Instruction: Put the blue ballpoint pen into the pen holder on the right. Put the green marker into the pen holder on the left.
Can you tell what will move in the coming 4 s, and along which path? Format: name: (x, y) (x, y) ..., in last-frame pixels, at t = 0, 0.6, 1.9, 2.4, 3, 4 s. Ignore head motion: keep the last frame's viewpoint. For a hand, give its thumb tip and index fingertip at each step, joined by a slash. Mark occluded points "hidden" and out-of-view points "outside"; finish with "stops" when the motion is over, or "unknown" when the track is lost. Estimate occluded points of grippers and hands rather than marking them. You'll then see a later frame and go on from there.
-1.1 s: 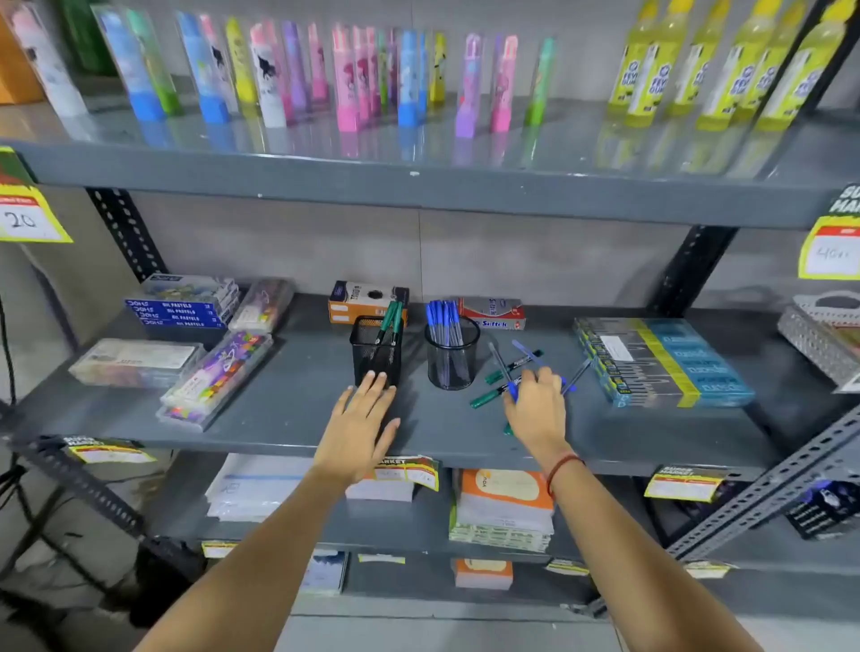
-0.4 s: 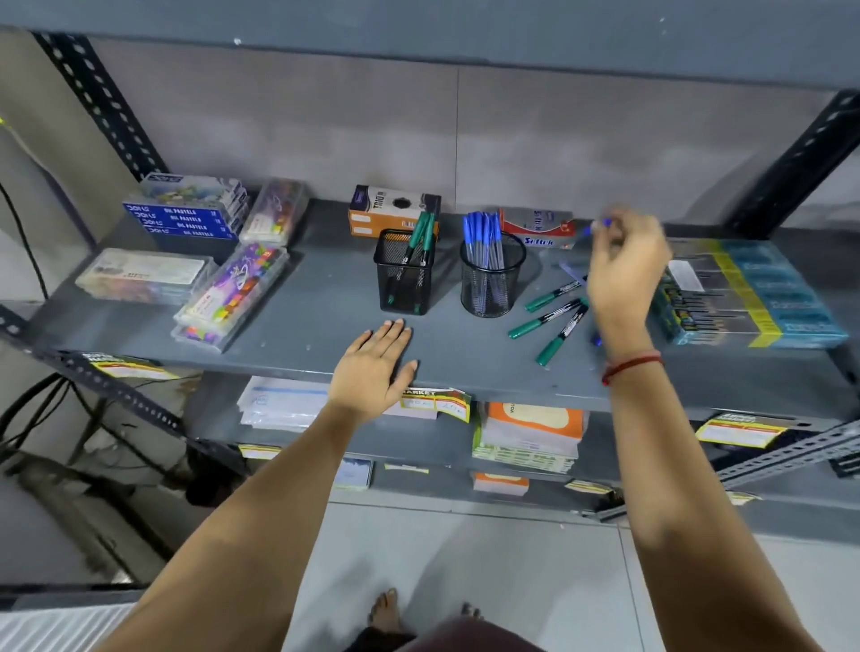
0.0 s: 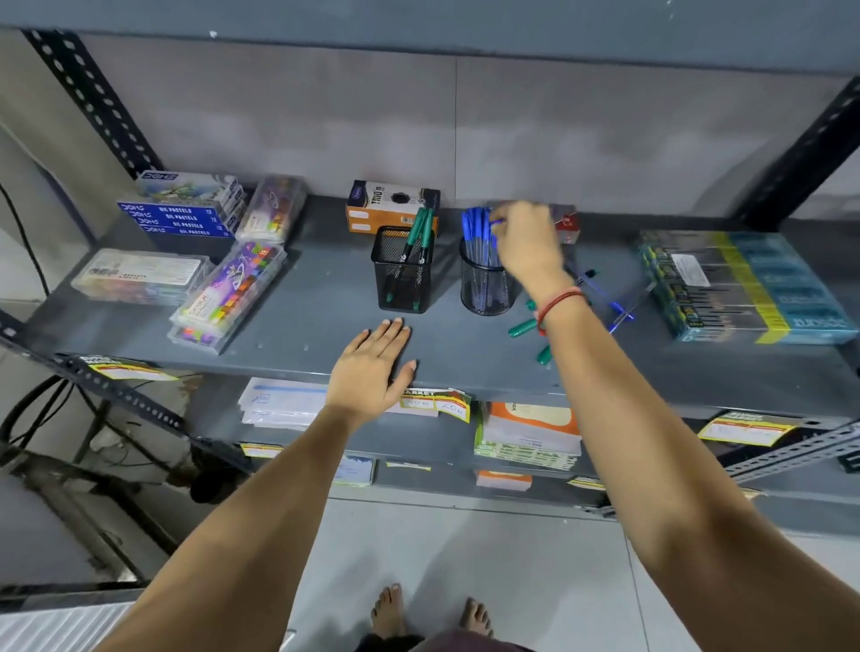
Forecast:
blue ballpoint pen: (629, 309) hidden (528, 215) hidden hidden hidden
blue ballpoint pen: (603, 296) (603, 296) (603, 296) (599, 286) (613, 188) hidden
right hand: (510, 221)/(498, 221) (606, 300)/(621, 299) (516, 221)/(529, 210) (628, 325)/(631, 316) (641, 192)/(634, 193) (527, 320)/(518, 311)

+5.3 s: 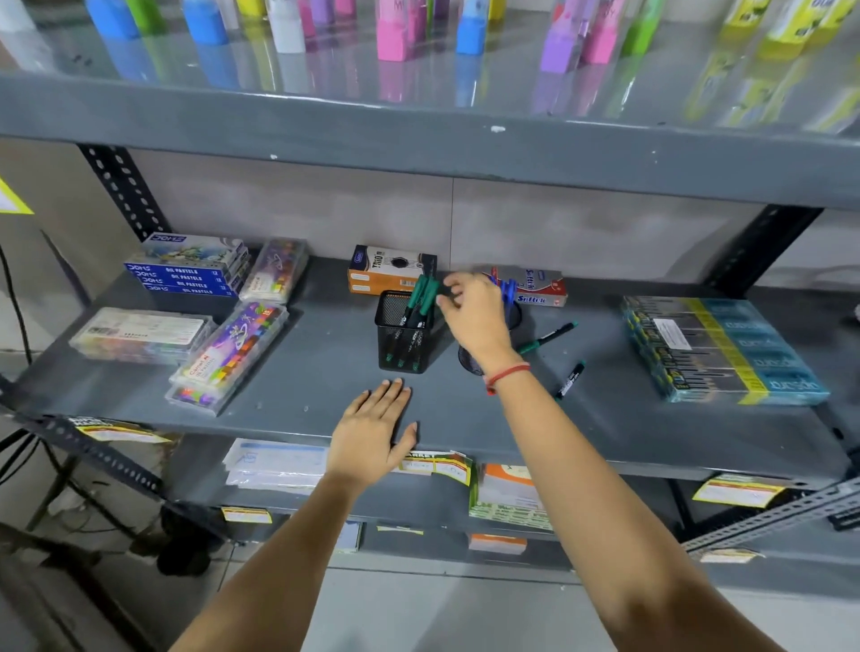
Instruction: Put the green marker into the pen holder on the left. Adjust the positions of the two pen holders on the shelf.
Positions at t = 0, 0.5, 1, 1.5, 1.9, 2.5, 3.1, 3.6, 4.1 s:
green marker: (544, 339) (544, 339) (544, 339) (544, 339) (532, 345) (519, 354) (424, 300) (425, 308) hidden
green marker: (567, 384) (562, 399) (468, 325) (422, 318) hidden hidden hidden hidden hidden
left hand: (411, 423)/(402, 398) (412, 422)/(402, 394) (413, 422)/(402, 396) (412, 423)/(402, 400) (411, 423)/(402, 397) (412, 422)/(402, 396) (415, 419)/(403, 398) (416, 418)/(406, 390) (431, 352)/(359, 317)
right hand: (443, 297)/(445, 282) (559, 414)/(528, 405) (463, 296)/(462, 264) (433, 303)/(436, 274) (535, 346)/(529, 334) (517, 357)/(518, 338) (433, 283)/(436, 278) (434, 299)/(446, 278) (461, 344)/(522, 311)

